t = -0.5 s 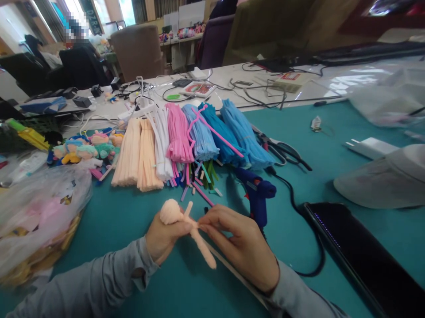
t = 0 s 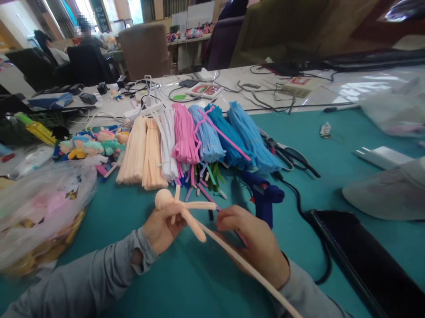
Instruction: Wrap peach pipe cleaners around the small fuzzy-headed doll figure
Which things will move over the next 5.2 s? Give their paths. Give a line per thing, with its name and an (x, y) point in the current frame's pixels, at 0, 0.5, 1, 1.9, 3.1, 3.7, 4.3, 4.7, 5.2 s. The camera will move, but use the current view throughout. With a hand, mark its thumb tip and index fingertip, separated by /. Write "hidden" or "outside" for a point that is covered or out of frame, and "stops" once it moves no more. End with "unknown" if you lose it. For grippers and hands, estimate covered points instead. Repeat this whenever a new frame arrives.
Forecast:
peach fuzzy-headed doll figure: (181, 208) (184, 214) (186, 218) (189, 225) stops
long peach pipe cleaner: (249, 268) (262, 272) (248, 269) (265, 275) (286, 196) (271, 189) (266, 191) (267, 195) (264, 192)
left hand: (183, 204)/(172, 211) (191, 212)/(180, 208) (191, 218)/(182, 216) (195, 227)/(185, 222) (201, 232)/(186, 221) (202, 234)/(187, 220) (200, 232)/(186, 216) (197, 230)/(186, 215) (200, 232)/(186, 218)
right hand: (214, 225)/(216, 232) (219, 237)/(210, 241) (207, 225)/(207, 230) (208, 229)/(203, 237) (201, 225)/(205, 234) (198, 225)/(205, 230) stops

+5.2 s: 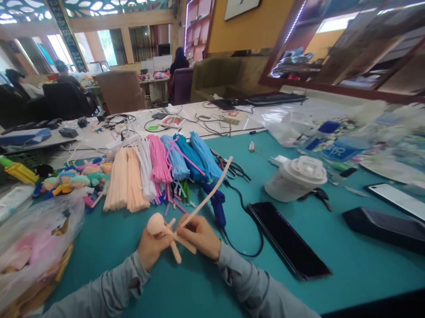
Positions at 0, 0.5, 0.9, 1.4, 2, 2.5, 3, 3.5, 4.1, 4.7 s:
peach fuzzy-headed doll figure: (167, 231) (168, 231) (167, 230) (169, 232) (162, 224) (159, 222) stops
long peach pipe cleaner: (210, 196) (200, 199) (203, 197) (202, 197) (195, 196) (183, 191) (182, 191) (180, 192) (177, 192) (175, 190)
blue hot glue gun: (217, 202) (217, 202) (217, 202) (217, 202) (217, 202) (216, 198) (228, 196) (226, 200) stops
left hand: (176, 236)/(165, 228) (174, 236)/(166, 228) (174, 234)/(168, 225) (178, 239)/(171, 234) (168, 225)/(162, 223) (165, 222)/(159, 222) (166, 223)/(160, 222) (164, 223)/(159, 221) (163, 222)/(159, 223) (161, 221)/(159, 220)
right hand: (173, 230)/(180, 232) (173, 228)/(179, 230) (174, 225)/(180, 229) (173, 229)/(179, 231) (187, 219)/(191, 233) (208, 205)/(216, 205) (224, 204)/(221, 201) (222, 206)/(221, 202) (222, 205)/(225, 209) (218, 208)/(221, 206)

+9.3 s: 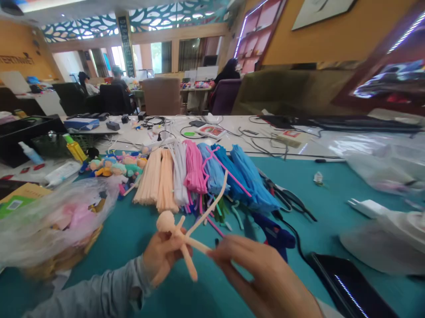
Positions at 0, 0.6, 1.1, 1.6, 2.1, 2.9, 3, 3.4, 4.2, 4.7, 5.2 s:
peach fuzzy-headed doll figure: (180, 233) (161, 234) (169, 242) (159, 224) (156, 225) (166, 234) (169, 238) (177, 244) (189, 240) (187, 245) (189, 248)
long peach pipe cleaner: (211, 208) (208, 220) (231, 244) (194, 253) (183, 299) (214, 303) (211, 302) (235, 306) (244, 292) (253, 302) (268, 300)
pink pipe cleaner: (215, 227) (215, 227) (215, 227) (215, 227) (215, 227) (224, 231) (227, 246) (214, 235) stops
left hand: (184, 237)/(181, 234) (166, 241)/(166, 234) (177, 248)/(173, 240) (164, 222)/(159, 227) (160, 224)/(157, 224) (170, 234)/(165, 235) (172, 237)/(167, 237) (184, 243)/(181, 243) (199, 246)/(190, 238) (198, 252)/(192, 246) (200, 254)/(196, 250)

